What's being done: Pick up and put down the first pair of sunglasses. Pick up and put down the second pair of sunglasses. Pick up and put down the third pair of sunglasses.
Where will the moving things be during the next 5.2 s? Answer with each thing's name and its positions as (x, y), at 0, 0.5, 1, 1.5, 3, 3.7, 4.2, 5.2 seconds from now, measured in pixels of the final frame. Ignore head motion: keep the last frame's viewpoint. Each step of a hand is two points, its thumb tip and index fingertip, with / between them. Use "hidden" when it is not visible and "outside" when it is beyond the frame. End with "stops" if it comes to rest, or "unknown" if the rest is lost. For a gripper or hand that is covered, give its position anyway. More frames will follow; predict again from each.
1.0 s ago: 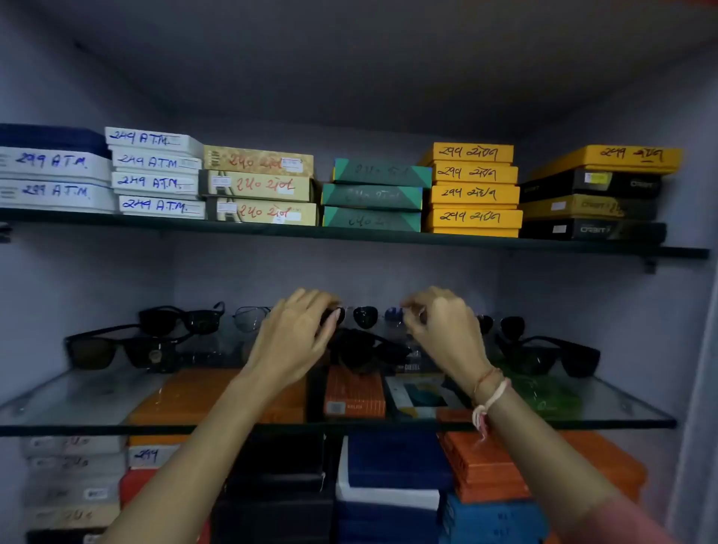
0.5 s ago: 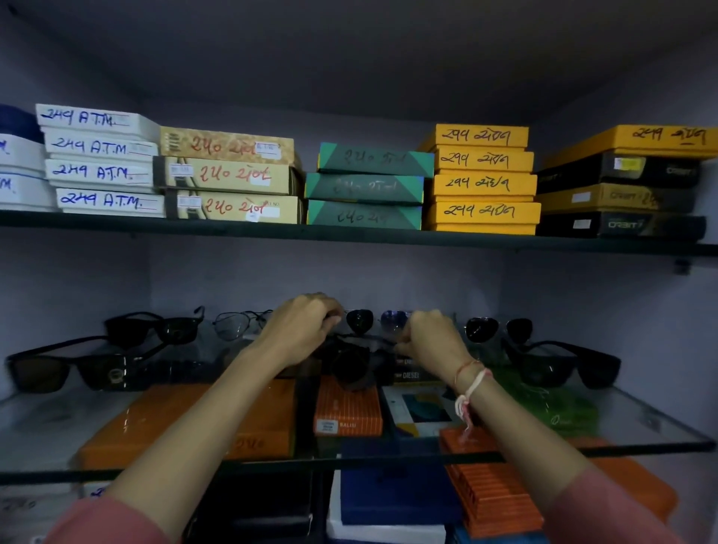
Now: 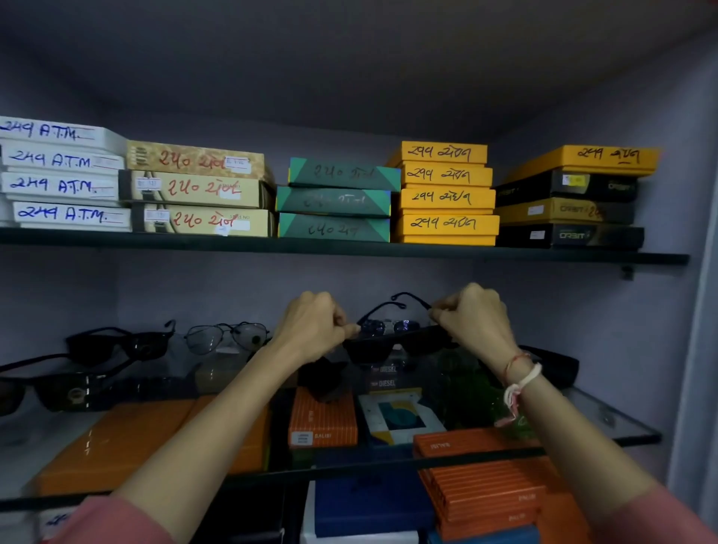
black sunglasses: (397, 342) (418, 369) (418, 374) (411, 371) stops
dark round-lens sunglasses: (321, 378) (321, 378) (321, 378) (311, 367) (331, 378) (328, 379) stops
brown-tinted sunglasses: hidden (259, 365) (259, 365) (247, 353) hidden (248, 358) (218, 350) (172, 352)
left hand: (361, 325)/(345, 332) (381, 347)/(363, 355) (349, 329)/(332, 346) (241, 373)/(231, 348) (280, 355)/(267, 355) (236, 345)/(216, 340) (204, 337)/(204, 342) (168, 322)/(164, 330)
right hand: (435, 308)/(431, 308) (464, 337)/(474, 343) (406, 323)/(424, 324) (307, 376)/(322, 368) (364, 345)/(380, 337) (350, 339)/(353, 338) (256, 326)/(254, 302) (229, 324)/(238, 319)

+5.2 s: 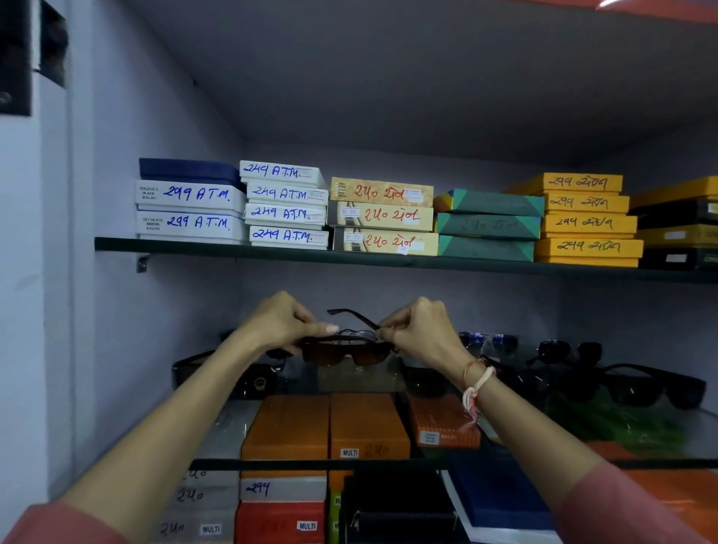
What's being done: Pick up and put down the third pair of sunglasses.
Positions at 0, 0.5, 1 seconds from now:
brown-tinted sunglasses: (346, 351) (337, 375) (343, 377)
left hand: (337, 325)/(325, 332) (302, 356)/(291, 349) (323, 346)/(300, 353)
right hand: (378, 329)/(381, 325) (370, 349)/(375, 347) (379, 340)/(383, 347)

